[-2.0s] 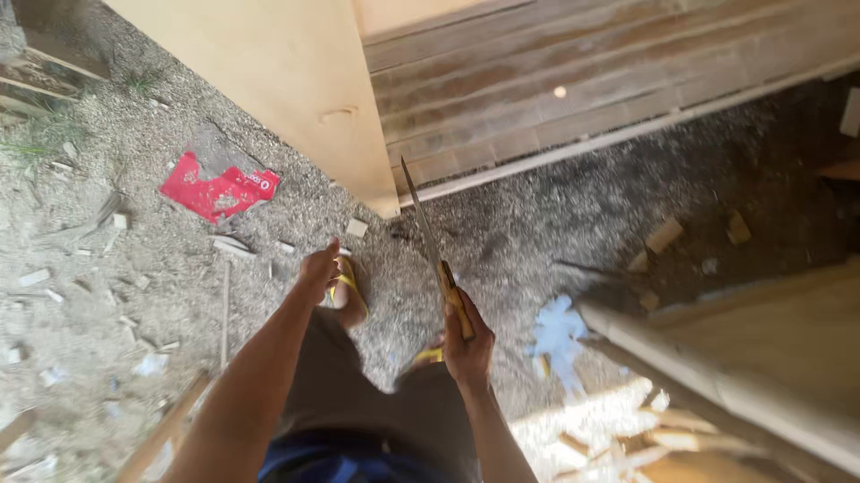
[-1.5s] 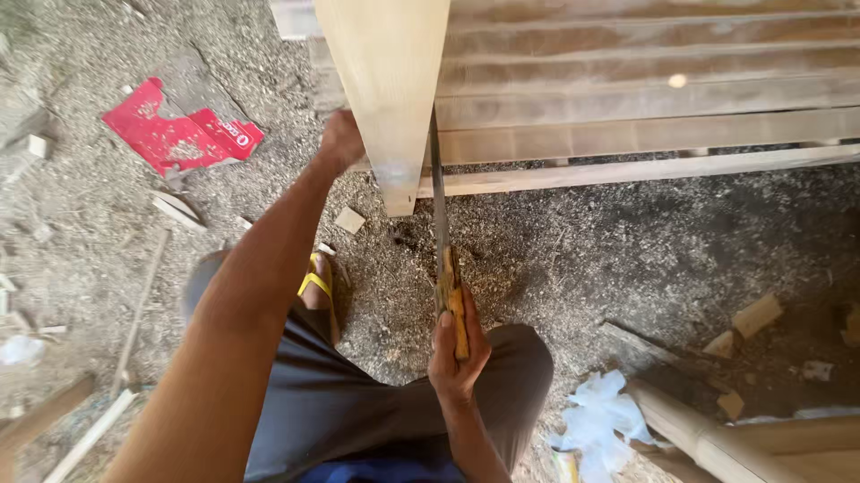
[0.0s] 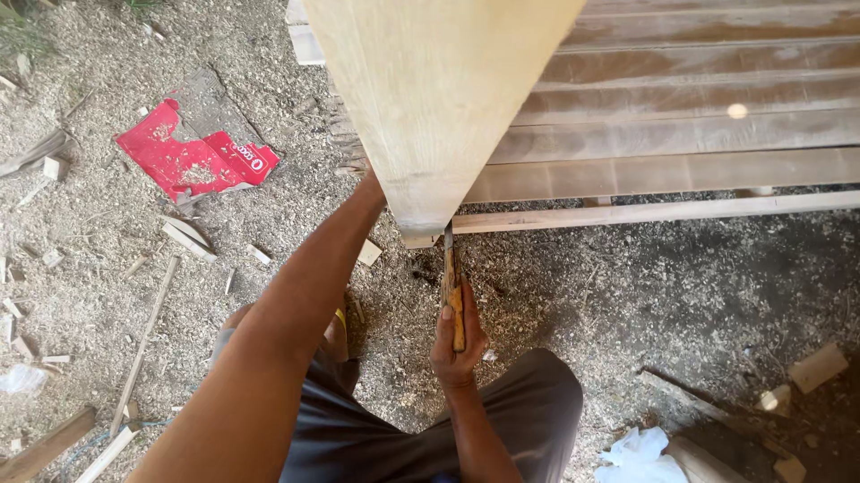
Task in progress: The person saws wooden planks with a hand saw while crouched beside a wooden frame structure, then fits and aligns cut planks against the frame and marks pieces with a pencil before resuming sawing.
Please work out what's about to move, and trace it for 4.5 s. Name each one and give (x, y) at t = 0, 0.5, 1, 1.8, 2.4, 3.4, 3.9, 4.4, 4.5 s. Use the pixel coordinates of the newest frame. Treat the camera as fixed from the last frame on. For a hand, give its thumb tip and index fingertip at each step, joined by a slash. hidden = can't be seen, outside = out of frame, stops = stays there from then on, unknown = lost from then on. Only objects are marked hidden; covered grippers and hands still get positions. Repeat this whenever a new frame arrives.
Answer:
hand saw with yellow handle: (450, 268) (455, 269) (463, 268) (471, 282) (457, 296) (459, 294) (587, 321) (376, 287) (333, 235)
smooth tan wooden plank: (645, 174) (670, 174) (676, 175) (681, 183) (687, 183) (667, 192) (694, 195) (595, 200) (581, 200)
left hand: (434, 131)/(431, 132) (376, 168)/(361, 189) (391, 176)/(374, 191) (426, 164)/(414, 145) (450, 163)/(455, 132) (438, 151)/(432, 141) (418, 142)/(394, 156) (369, 159)/(351, 180) (366, 160)/(353, 180)
right hand: (452, 309)/(465, 279) (455, 308)/(467, 278) (466, 317)/(477, 285) (476, 364)/(493, 327) (465, 361)/(479, 325) (475, 356)/(485, 320) outside/(526, 465) (372, 471)/(390, 413) (352, 386)/(370, 340)

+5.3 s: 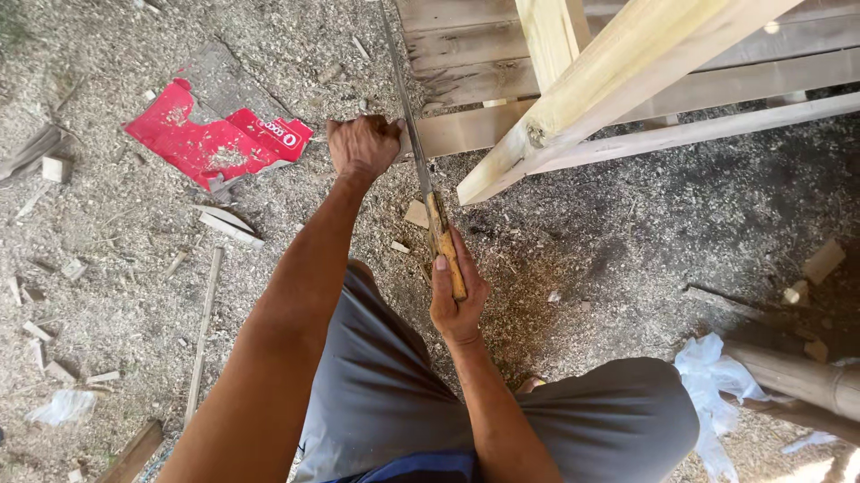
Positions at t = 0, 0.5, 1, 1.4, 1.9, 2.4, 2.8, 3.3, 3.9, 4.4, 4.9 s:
hand saw with yellow handle: (422, 168) (429, 204) (431, 205) (410, 130) (436, 235) (439, 230) (436, 232) (438, 229) (406, 127) (430, 186) (458, 238)
smooth tan wooden plank: (699, 89) (687, 89) (719, 82) (718, 79) (732, 74) (733, 69) (733, 68) (728, 70) (715, 75) (688, 84) (494, 118)
short wooden plank end piece: (399, 138) (399, 148) (399, 147) (395, 147) (397, 146) (399, 149) (400, 147) (397, 149) (396, 146) (352, 164) (303, 240)
left hand: (399, 121)/(384, 152) (395, 129)/(387, 156) (400, 127)/(381, 157) (397, 142)/(387, 152) (387, 169)/(389, 139) (387, 169)/(385, 143) (388, 168)/(386, 139) (386, 164)/(383, 139) (388, 151)/(386, 121) (369, 179)/(360, 148) (441, 139)/(427, 135)
right hand: (444, 262)/(455, 229) (463, 317)/(471, 283) (458, 309)/(467, 274) (434, 218)/(434, 190) (464, 326)/(467, 291) (463, 312)/(465, 281) (468, 333)/(477, 294) (457, 296)/(466, 258) (421, 197)/(429, 168) (425, 207)/(425, 190) (459, 261)/(465, 239)

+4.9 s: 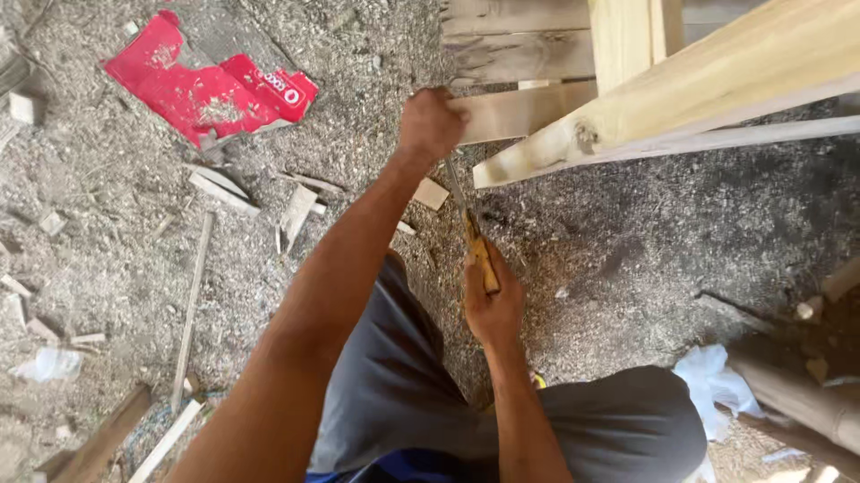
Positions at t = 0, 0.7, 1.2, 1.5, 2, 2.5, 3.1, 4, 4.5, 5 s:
hand saw with yellow handle: (474, 235) (526, 255) (662, 306) (850, 322) (856, 90) outside outside outside outside (787, 58)
smooth tan wooden plank: (537, 110) (854, 121) outside outside outside outside (851, 88) outside outside outside
left hand: (465, 116)/(449, 109) (485, 111)/(468, 132) (628, 174)/(611, 176) (681, 180)/(670, 160) (620, 123)/(604, 64) (620, 119)/(607, 75) (656, 128)/(642, 79) (666, 133)/(628, 99) (665, 126)/(630, 94) (616, 162)/(621, 96)
right hand: (474, 261)/(481, 236) (536, 313)/(548, 295) (691, 349)/(674, 356) (846, 401)/(844, 370) (720, 179)/(731, 139) (698, 118)/(746, 60) (720, 127)/(772, 68) (724, 108)/(770, 84) (727, 107)/(781, 76) (639, 168)/(654, 131)

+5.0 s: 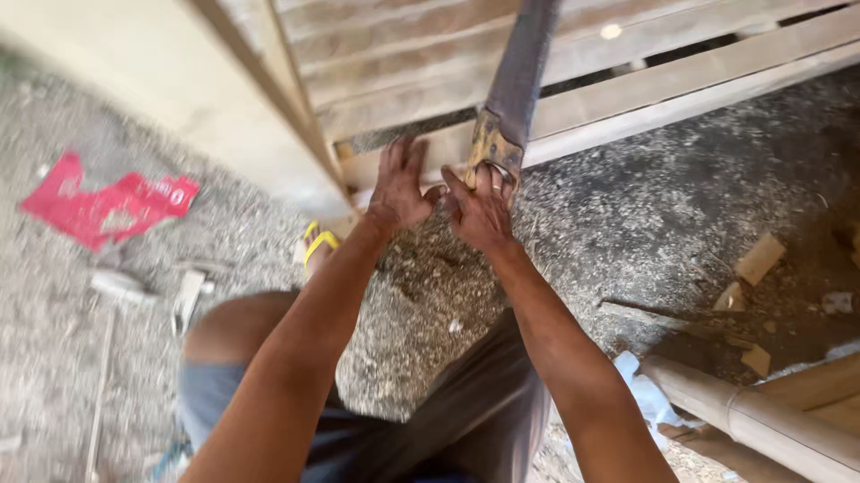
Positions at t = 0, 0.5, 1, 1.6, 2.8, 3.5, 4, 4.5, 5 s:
hand saw with yellow handle: (519, 81) (459, 69) (485, 43) (475, 53) (469, 59) (482, 122) (485, 154) outside (479, 51)
smooth tan wooden plank: (578, 107) (580, 82) stops
pale plank with ragged end: (578, 58) (578, 58) (540, 59) (552, 66) (553, 56) stops
brown-streaked wooden plank: (571, 27) (571, 27) (571, 27) (571, 27) (567, 14) (531, 16) stops
brown-streaked wooden plank: (478, 10) (478, 10) (478, 10) (478, 10) outside outside stops
long tan wooden plank: hidden outside outside outside outside (242, 39) (374, 3) outside outside
left hand: (439, 193)/(422, 138) (368, 223)/(362, 232) (238, 122)/(248, 153) (270, 151)/(252, 175) (232, 71)/(231, 79) (189, 52)/(194, 74) (182, 46)/(181, 66) (169, 30)/(187, 64) (184, 7)/(197, 30)
right hand: (444, 195)/(440, 162) (420, 186)/(412, 162) (442, 161)/(440, 136) (454, 153)/(463, 124) (439, 153)/(449, 128) (447, 160)/(459, 141) (447, 170)/(459, 145) (453, 167)/(469, 145) (489, 184)/(492, 149)

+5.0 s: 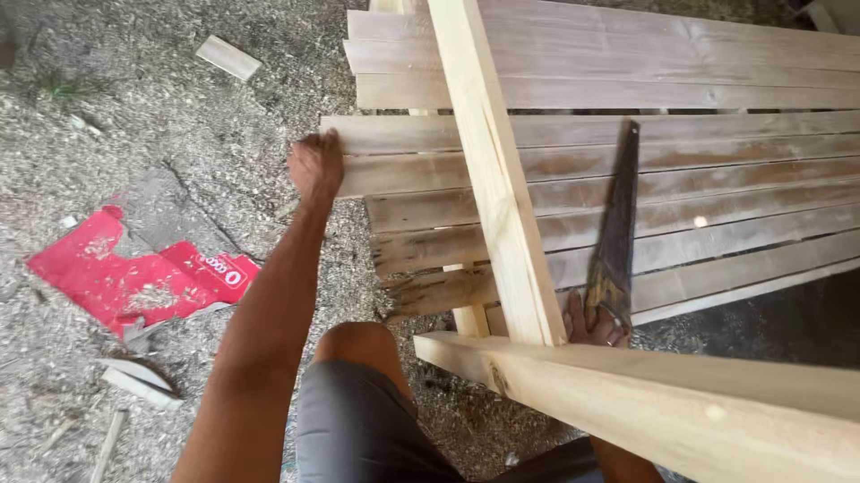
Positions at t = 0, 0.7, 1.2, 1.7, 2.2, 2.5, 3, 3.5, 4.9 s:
hand saw with yellow handle: (617, 235) (622, 235) (622, 248) (623, 251) (625, 251) (623, 237) (604, 212) (611, 218) (611, 218)
pinkish pale wooden plank: (564, 32) (564, 32) (564, 32) (564, 32) (564, 32) (571, 43) (583, 16) outside outside
left hand: (336, 120)/(333, 137) (383, 102)/(375, 124) (373, 69)/(363, 91) (376, 65)/(358, 80) (380, 58)/(362, 61) (397, 49)/(336, 19) (406, 177)/(357, 139) (390, 326)/(348, 295) outside
right hand: (571, 328)/(579, 297) (566, 320)/(576, 298) (568, 336)/(578, 309) (569, 340)/(576, 316) (572, 340)/(582, 318) (568, 328)/(578, 302) (550, 308)/(564, 283) outside outside

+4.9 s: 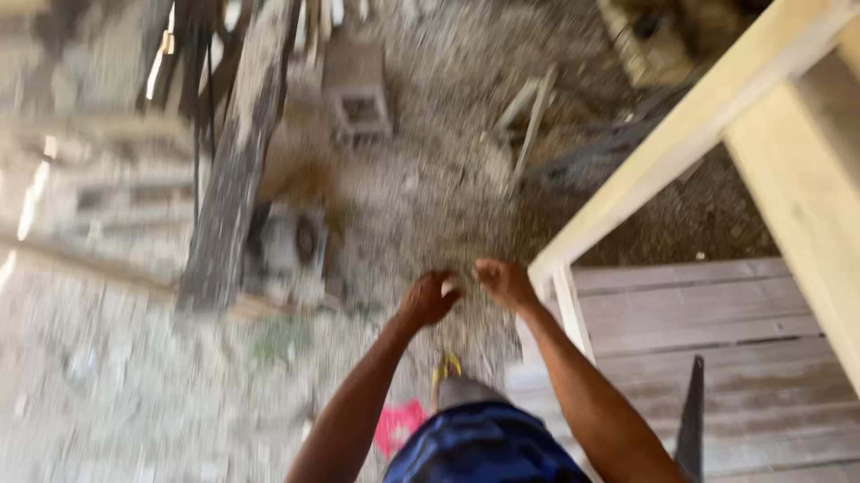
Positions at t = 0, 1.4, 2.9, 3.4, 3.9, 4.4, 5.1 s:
yellow pencil: hidden outside outside outside outside outside (838, 119)
reddish plywood sheet: hidden hidden outside outside outside outside (785, 204)
left hand: (461, 290)/(453, 276) (624, 38)/(622, 33) (672, 39)/(660, 7) outside outside outside (757, 235)/(761, 244)
right hand: (466, 266)/(468, 255) (636, 48)/(644, 44) outside outside outside outside (752, 177)/(735, 184)

